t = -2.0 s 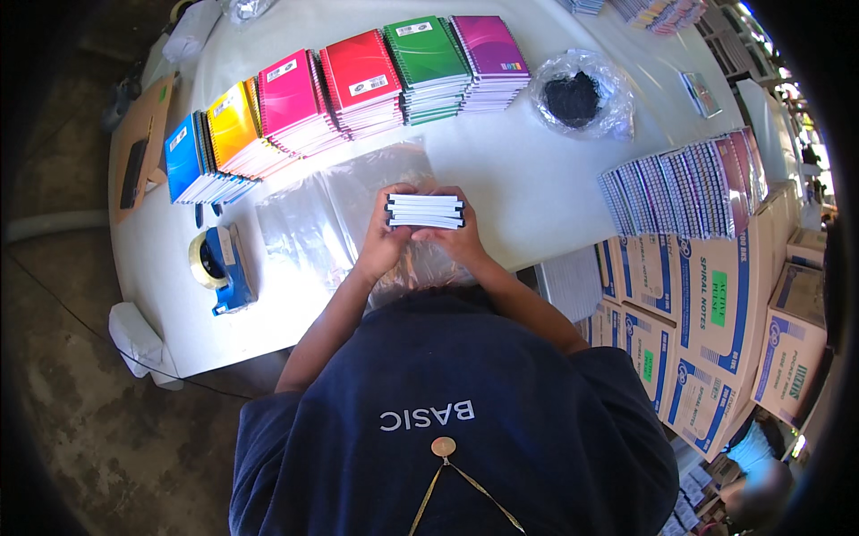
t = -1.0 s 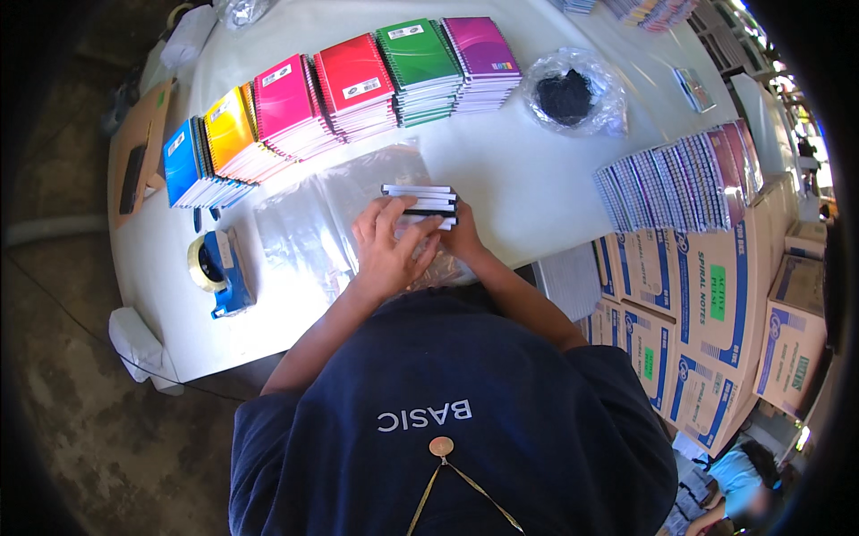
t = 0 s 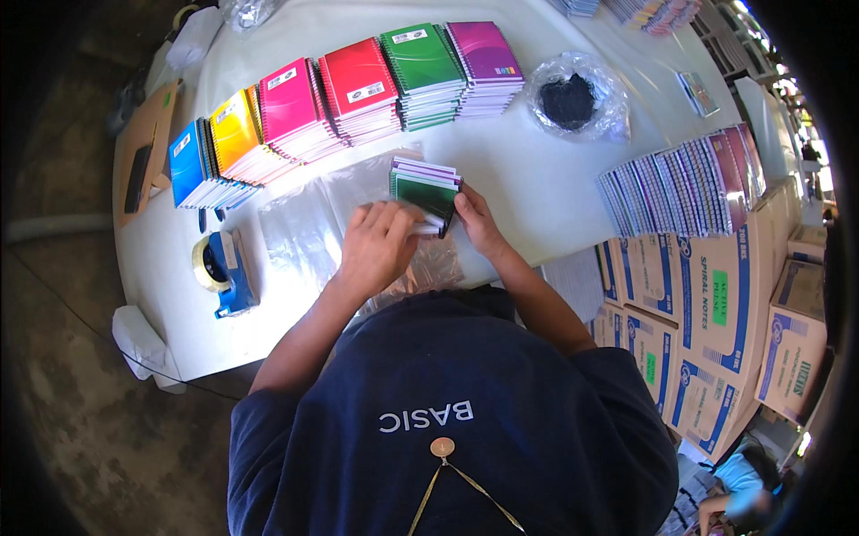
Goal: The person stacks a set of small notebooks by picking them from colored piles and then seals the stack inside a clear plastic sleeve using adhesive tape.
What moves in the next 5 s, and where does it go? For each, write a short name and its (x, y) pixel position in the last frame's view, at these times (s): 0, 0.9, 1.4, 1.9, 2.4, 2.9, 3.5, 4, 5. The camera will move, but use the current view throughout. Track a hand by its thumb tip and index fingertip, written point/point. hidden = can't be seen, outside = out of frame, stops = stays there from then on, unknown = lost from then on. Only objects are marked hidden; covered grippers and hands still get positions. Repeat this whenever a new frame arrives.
stack of small spiral notebooks: (424, 196) (412, 187) (424, 199) (417, 194) (410, 206) (422, 178) (407, 220) (412, 210) (399, 206)
yellow spiral notebook: (232, 130) (232, 130) (232, 130) (232, 130) (232, 127) (396, 229) hidden hidden (399, 206)
blue spiral notebooks: (189, 161) (189, 161) (189, 161) (189, 161) (189, 161) (189, 161) (189, 161) (189, 161) (358, 134)
left hand: (414, 239)/(418, 219) (389, 210)/(370, 205) (396, 215)/(380, 172) (286, 120)/(285, 105) (258, 153)/(240, 131) (334, 211)/(334, 203) (388, 245)/(376, 184) (396, 245)/(386, 192) (343, 207)/(328, 182)
right hand: (458, 195)/(436, 180) (445, 186)/(430, 162) (416, 217)/(420, 190) (431, 177)/(421, 162) (424, 192)/(410, 176) (426, 178)/(395, 184) (413, 242)/(417, 189) (409, 238)/(424, 181) (440, 168)/(409, 167)

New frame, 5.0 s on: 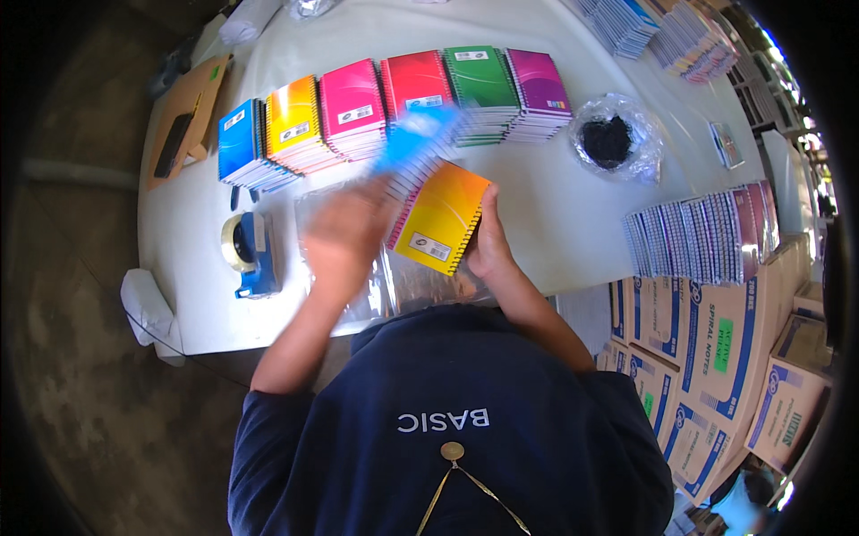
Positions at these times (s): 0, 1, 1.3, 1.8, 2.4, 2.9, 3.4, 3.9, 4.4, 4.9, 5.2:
stack of small spiral notebooks: (439, 217) (443, 265) (435, 271) (450, 246) (450, 241) (453, 230) (460, 242) (382, 236) stops
clear plastic sleeve: (387, 268) (387, 268) (387, 268) (387, 268) (387, 268) (387, 268) (387, 268) (387, 268) (387, 268) (387, 268) (362, 260)
yellow spiral notebook: (440, 217) (448, 273) (438, 229) (452, 200) hidden hidden hidden hidden hidden hidden hidden
blue spiral notebooks: (419, 142) (416, 285) (429, 272) (469, 263) (467, 286) (436, 268) (407, 251) (382, 236) stops
left hand: (392, 209)/(383, 182) (420, 289)/(447, 284) (387, 270)/(420, 255) (437, 239)/(389, 196) (459, 269)/(425, 215) (463, 260)/(425, 199) (451, 261)/(432, 223) (386, 254)/(370, 251) (358, 237)/(339, 210) (327, 252)/(307, 237) (330, 256)/(315, 241)
right hand: (484, 187)/(452, 181) (441, 214)/(406, 235) (434, 246)/(412, 242) (489, 210)/(443, 205) (459, 254)/(474, 198) (453, 260)/(469, 198) (449, 261)/(464, 221) (380, 243)/(410, 253) (394, 232)/(416, 195) (464, 232)/(470, 211) (441, 230)/(453, 218)

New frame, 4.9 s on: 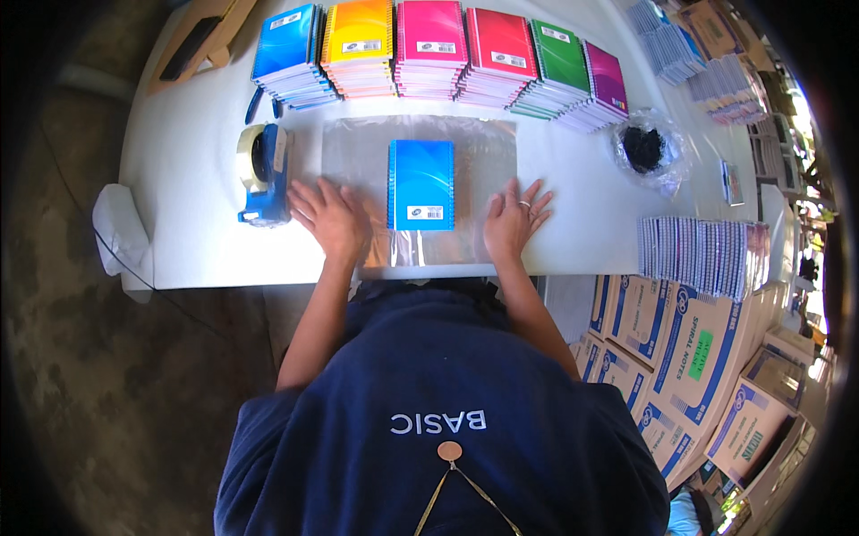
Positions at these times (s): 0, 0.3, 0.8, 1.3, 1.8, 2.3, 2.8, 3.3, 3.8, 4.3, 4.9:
stack of small spiral notebooks: (421, 185) (421, 185) (421, 185) (421, 185) (431, 185) (422, 188) (421, 190) (423, 187) (418, 188) (415, 161) (437, 157)
clear plastic sleeve: (420, 193) (427, 193) (428, 194) (426, 192) (434, 185) (424, 185) (422, 190) (420, 190) (420, 191) (420, 161) (443, 157)
left hand: (351, 186)/(330, 166) (351, 191)/(338, 172) (385, 250)/(416, 273) (338, 213)/(343, 219) (416, 206)/(412, 206) (415, 194)/(408, 149) (413, 266)/(416, 230) (243, 220)/(256, 217) (419, 176)/(388, 184) (398, 168)/(377, 137) (453, 187)/(409, 133)
right hand: (498, 196)/(508, 177) (480, 188)/(492, 179) (493, 233)/(492, 244) (489, 209)/(490, 208) (450, 192)/(456, 201) (418, 206)/(423, 202) (423, 212)/(428, 217) (430, 205)/(417, 165) (420, 210)/(411, 152) (428, 178)/(454, 130) (432, 189)/(438, 152)

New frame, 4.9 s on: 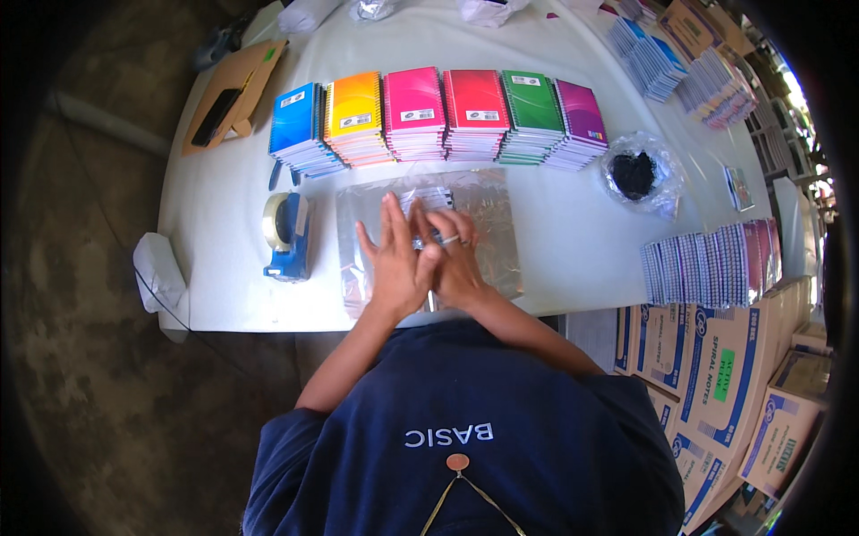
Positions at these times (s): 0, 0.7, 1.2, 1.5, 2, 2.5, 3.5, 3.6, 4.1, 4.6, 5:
stack of small spiral notebooks: (424, 214) (420, 214) (422, 216) (419, 215) (420, 222) (394, 220) (396, 221) (397, 220) (395, 216) (395, 213) (386, 220)
clear plastic sleeve: (424, 214) (420, 213) (417, 216) (415, 216) (419, 221) (392, 220) (394, 221) (395, 220) (394, 216) (395, 212) (384, 220)
strip of clear tape: hidden hidden hidden (281, 288) (422, 245) hidden hidden hidden hidden hidden hidden
left hand: (438, 240)/(397, 196) (340, 248)/(337, 230) (275, 254)/(280, 259) (266, 296)/(273, 299) (422, 233)/(427, 258) (437, 262)/(442, 261) (396, 249)/(379, 225) (405, 250)/(393, 229) (394, 209)/(350, 175) (396, 233)/(403, 213) (263, 262)/(266, 260)
right hand: (426, 243)/(425, 210) (428, 233)/(436, 203) (432, 230)/(436, 214) (432, 231)/(435, 215) (433, 238)/(426, 218) (406, 232)/(401, 160) (405, 213)/(411, 188) (407, 208)/(411, 185) (411, 250)/(397, 225) (413, 229)/(418, 195) (408, 236)/(405, 210)

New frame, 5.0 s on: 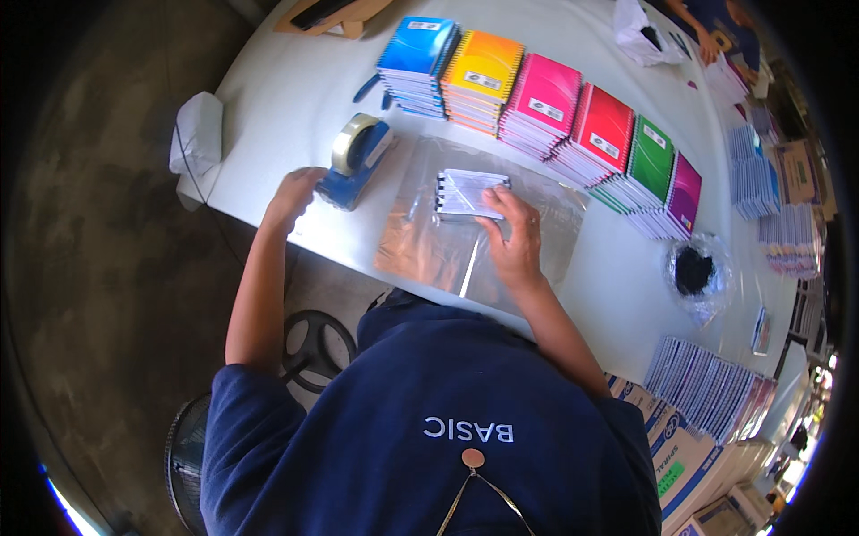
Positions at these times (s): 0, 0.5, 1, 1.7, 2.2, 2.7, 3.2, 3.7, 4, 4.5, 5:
stack of small spiral notebooks: (471, 196) (473, 195) (464, 204) (620, 311) (644, 348) (642, 359) stops
stack of small spiral notebooks: hidden hidden hidden hidden hidden (678, 186) (657, 257) (645, 271) (641, 285) (631, 274) (602, 251)
clear plastic sleeve: (471, 196) (473, 195) (464, 204) (620, 311) (644, 348) (642, 359) stops
blue tape dispenser: (354, 161) (354, 161) (354, 161) (317, 138) stops
strip of clear tape: hidden (286, 180) (461, 221) hidden hidden hidden hidden hidden hidden hidden hidden
left hand: (317, 172)/(319, 171) (300, 170)/(304, 179) (464, 219)/(458, 245) (347, 120)/(343, 112) (498, 140)/(501, 117) (682, 234)/(694, 219) (658, 200)/(651, 232) (629, 254)/(618, 263) (630, 222)/(629, 210) (610, 261)/(631, 266) (599, 225)/(623, 218)
right hand: (479, 218)/(494, 195) (484, 218)/(497, 194) (478, 228)/(470, 199) (621, 334)/(635, 319) (618, 366)/(642, 367) (681, 219)/(692, 225) (660, 284)/(671, 287) (661, 295)/(653, 271) (653, 300)/(650, 277) (644, 283)/(636, 258) (632, 249)/(619, 225)

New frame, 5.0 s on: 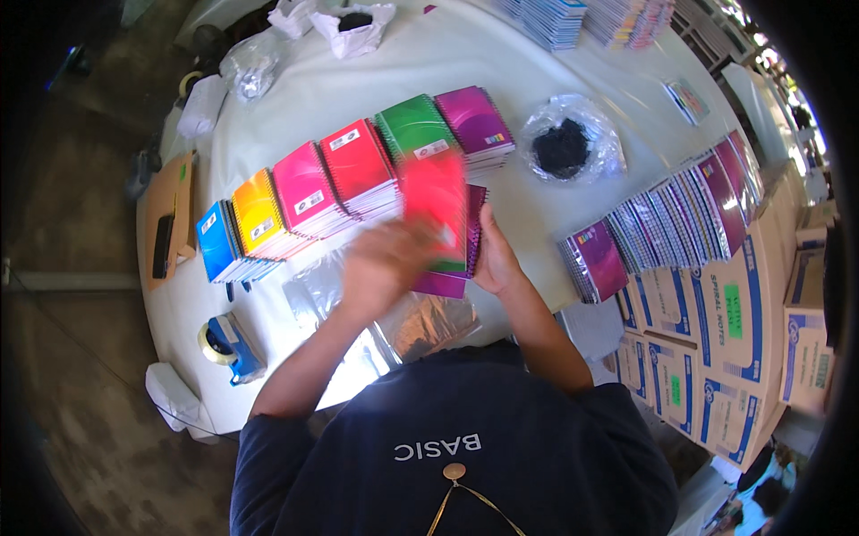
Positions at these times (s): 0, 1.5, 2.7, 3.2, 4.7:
stack of small spiral notebooks: (452, 241) (428, 248) (413, 269) (413, 278) (496, 244)
yellow spiral notebooks: (258, 210) (253, 203) (331, 214) (413, 277) (496, 245)
left hand: (414, 239)/(423, 215) (286, 223)/(266, 203) (283, 265)/(263, 245) (398, 291)/(360, 236) (458, 207)/(439, 175)
right hand: (472, 215)/(450, 205) (450, 236)/(432, 231) (439, 247)/(415, 247) (430, 292)/(423, 254) (501, 254)/(494, 223)

